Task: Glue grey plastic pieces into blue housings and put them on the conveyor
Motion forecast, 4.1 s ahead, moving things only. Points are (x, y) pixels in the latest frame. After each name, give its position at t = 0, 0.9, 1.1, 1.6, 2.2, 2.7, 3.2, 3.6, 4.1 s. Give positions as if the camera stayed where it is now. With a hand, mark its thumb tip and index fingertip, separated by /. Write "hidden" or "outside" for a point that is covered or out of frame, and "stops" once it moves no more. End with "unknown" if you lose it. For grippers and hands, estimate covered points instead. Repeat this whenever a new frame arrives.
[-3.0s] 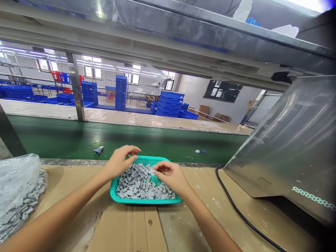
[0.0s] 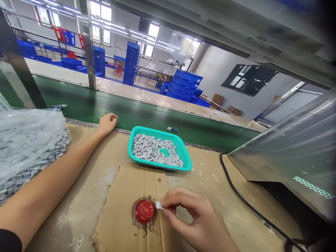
blue plastic housing with grey tip: (172, 130) (172, 130) (172, 130) (172, 130) (172, 130) (119, 115) (150, 155) (152, 170) (150, 172)
small grey plastic piece: (159, 205) (149, 211) (149, 210) (150, 211) (152, 215) (152, 212) (171, 180) (151, 165) (147, 168)
left hand: (115, 121)/(119, 120) (115, 123)/(119, 121) (115, 123)/(119, 118) (119, 125)/(123, 119) (131, 124)/(137, 115) (123, 119)/(123, 113) (148, 164)/(157, 153) (145, 180)/(165, 172) (148, 176)/(159, 174)
right hand: (168, 204)/(162, 208) (160, 217)/(149, 221) (161, 215)/(150, 220) (162, 214)/(152, 224) (164, 218)/(157, 228) (165, 215)/(156, 226) (181, 186)/(173, 191) (162, 166)/(151, 169) (159, 172)/(147, 177)

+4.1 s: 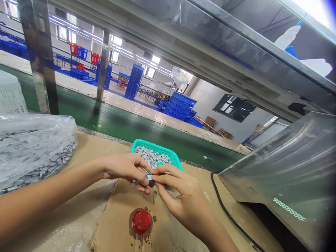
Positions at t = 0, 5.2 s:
left hand: (151, 184)/(159, 183) (118, 118)/(120, 95)
right hand: (160, 181)/(150, 184) (167, 164)/(160, 161)

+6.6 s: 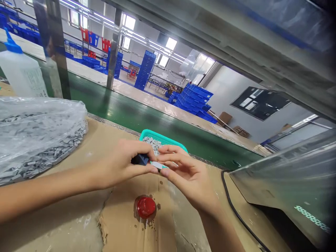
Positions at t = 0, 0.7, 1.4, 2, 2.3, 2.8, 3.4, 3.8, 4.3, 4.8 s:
blue plastic housing with grey tip: (140, 160) (148, 181) (143, 169) (143, 161) (140, 166) (147, 177) (145, 176) (137, 151) (155, 137) (142, 116)
small grey plastic piece: (157, 165) (156, 187) (151, 206) (156, 198) (151, 201) (156, 174) (150, 172) (143, 148) (140, 142) hidden
left hand: (159, 171)/(154, 170) (153, 190)/(156, 182) (147, 169)/(152, 166) (147, 164)/(150, 157) (148, 172)/(150, 166) (148, 182)/(163, 174) (152, 176)/(160, 176) (145, 152)/(151, 149) (139, 149)/(148, 139) (134, 121)/(137, 118)
right hand: (161, 168)/(159, 166) (166, 193)/(158, 195) (160, 210)/(151, 211) (163, 204)/(155, 206) (162, 204)/(153, 206) (164, 178)/(158, 176) (159, 179)/(148, 178) (177, 153)/(173, 147) (172, 159)/(166, 159) (175, 152)/(169, 151)

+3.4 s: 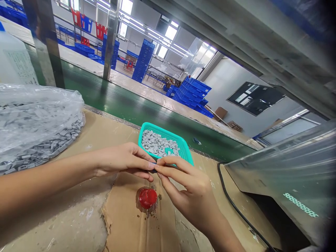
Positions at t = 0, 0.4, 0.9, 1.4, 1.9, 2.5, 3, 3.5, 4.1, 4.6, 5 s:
blue plastic housing with grey tip: (152, 169) (150, 141) (172, 124) (144, 108) (137, 109) stops
blue plastic housing with grey tip: (197, 141) (197, 141) (197, 141) (197, 141) (195, 135) (201, 123) (169, 151) (147, 147) (147, 149) (150, 160) (154, 165)
small grey plastic piece: (154, 165) (146, 141) (142, 134) hidden hidden hidden hidden hidden hidden hidden hidden
small grey plastic piece: hidden hidden hidden (172, 142) (174, 141) (177, 139) (165, 161) (160, 191) (154, 197) (162, 190) (170, 183)
left hand: (157, 169)/(164, 169) (149, 144)/(154, 141) (141, 141)/(150, 131) (133, 114)/(137, 111) (183, 135)/(182, 132) (177, 129)/(174, 129) (168, 162)/(159, 162) (151, 155)/(159, 152) (154, 157)/(159, 149) (154, 170)/(150, 159) (157, 175)/(155, 165)
right hand: (164, 172)/(153, 171) (180, 146)/(176, 140) (173, 151)/(166, 152) (176, 145)/(170, 144) (171, 147)/(172, 144) (174, 141)/(175, 139) (174, 165)/(165, 166) (168, 194)/(163, 193) (163, 203)/(156, 204) (169, 197)/(163, 198) (175, 189)/(171, 188)

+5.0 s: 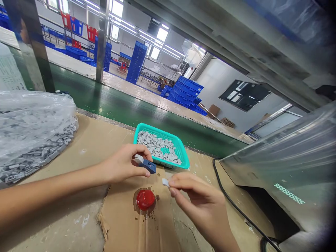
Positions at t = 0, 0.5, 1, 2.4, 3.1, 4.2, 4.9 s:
blue plastic housing with grey tip: (148, 165) (149, 168) (160, 148) (146, 112) (104, 88) stops
small grey plastic piece: (165, 182) (154, 169) hidden hidden hidden hidden hidden
small grey plastic piece: hidden hidden hidden hidden hidden (162, 140) (167, 148)
left hand: (152, 175)/(150, 165) (152, 179)/(151, 170) (154, 155)/(153, 152) (126, 123)/(127, 117) (127, 124)/(129, 125) (163, 142)/(161, 134) (131, 126)/(131, 123)
right hand: (170, 188)/(166, 187) (162, 174)/(156, 172) (157, 164)/(149, 163) (171, 150)/(164, 150) (167, 151)/(163, 153) (166, 143)/(160, 145) (172, 149)/(167, 150)

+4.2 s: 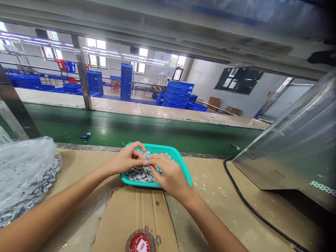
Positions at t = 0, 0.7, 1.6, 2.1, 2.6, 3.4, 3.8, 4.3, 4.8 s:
small grey plastic piece: (148, 161) (160, 166) (160, 165) (160, 165) (159, 165) (159, 165) (159, 165) (159, 165) (157, 171)
left hand: (148, 163)/(146, 154) (120, 149)/(121, 145) (120, 148)/(121, 145) (120, 148)/(120, 145) (120, 148)/(119, 145) (118, 147)/(116, 148) (118, 147)/(117, 145) (118, 147)/(118, 145) (118, 147)/(120, 146)
right hand: (152, 164)/(146, 167) (165, 166)/(160, 168) (164, 165)/(160, 167) (164, 165)/(159, 167) (164, 165)/(159, 167) (163, 166)/(160, 168) (163, 166)/(159, 168) (164, 166)/(159, 168) (161, 173)/(156, 173)

